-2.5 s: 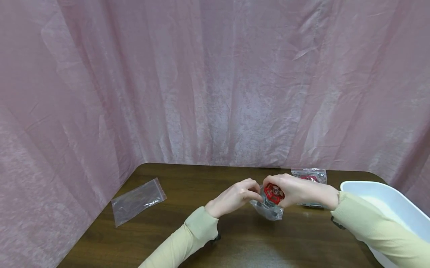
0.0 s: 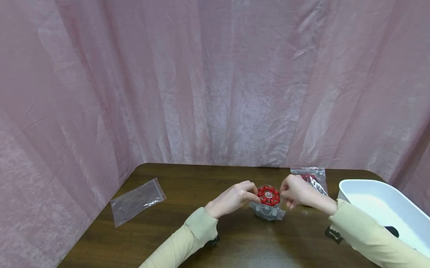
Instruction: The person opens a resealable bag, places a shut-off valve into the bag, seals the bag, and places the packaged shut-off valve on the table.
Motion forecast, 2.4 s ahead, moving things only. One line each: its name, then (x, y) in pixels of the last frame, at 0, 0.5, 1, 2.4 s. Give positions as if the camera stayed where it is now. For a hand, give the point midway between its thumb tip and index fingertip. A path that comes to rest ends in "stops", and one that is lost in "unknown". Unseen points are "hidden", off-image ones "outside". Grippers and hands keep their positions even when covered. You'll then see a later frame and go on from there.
left hand: (253, 199) (256, 201) (258, 196) (256, 184)
right hand: (280, 195) (280, 198) (280, 188) (284, 178)

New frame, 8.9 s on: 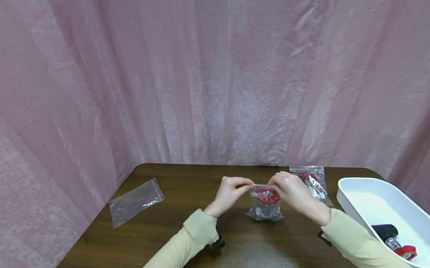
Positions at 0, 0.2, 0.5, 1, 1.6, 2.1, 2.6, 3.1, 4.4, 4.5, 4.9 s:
left hand: (252, 185) (251, 184) (252, 184) (252, 184) (253, 185) (253, 185) (252, 186) (254, 185) (251, 184) (251, 184) (234, 177)
right hand: (266, 185) (266, 186) (271, 186) (270, 186) (278, 187) (277, 187) (282, 189) (283, 190) (272, 187) stops

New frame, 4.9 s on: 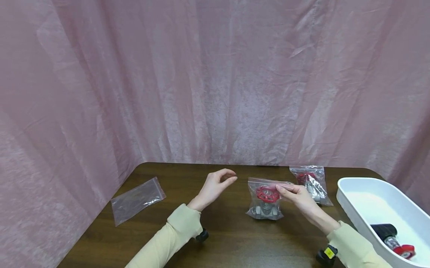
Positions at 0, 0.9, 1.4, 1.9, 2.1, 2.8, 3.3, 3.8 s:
silver valve with red handwheel: (267, 203) (267, 202) (267, 201) (268, 198) (269, 195) (271, 189) (271, 186) (271, 185)
clear resealable bag: (266, 199) (266, 199) (266, 196) (267, 194) (268, 191) (271, 184) stops
clear resealable bag: (138, 200) (138, 200) (137, 197) (137, 196) (136, 195) (140, 187) (162, 176) (179, 171)
left hand: (234, 176) (177, 179) (160, 194) (154, 193) (152, 194) (150, 180) (163, 173) (178, 168)
right hand: (273, 187) (273, 186) (272, 177) (273, 172) (273, 169) (275, 165) (275, 163) (271, 165)

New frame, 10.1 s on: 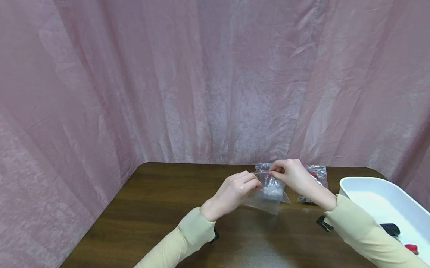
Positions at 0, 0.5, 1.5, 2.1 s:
left hand: (256, 186) (261, 193) (253, 180) (252, 182)

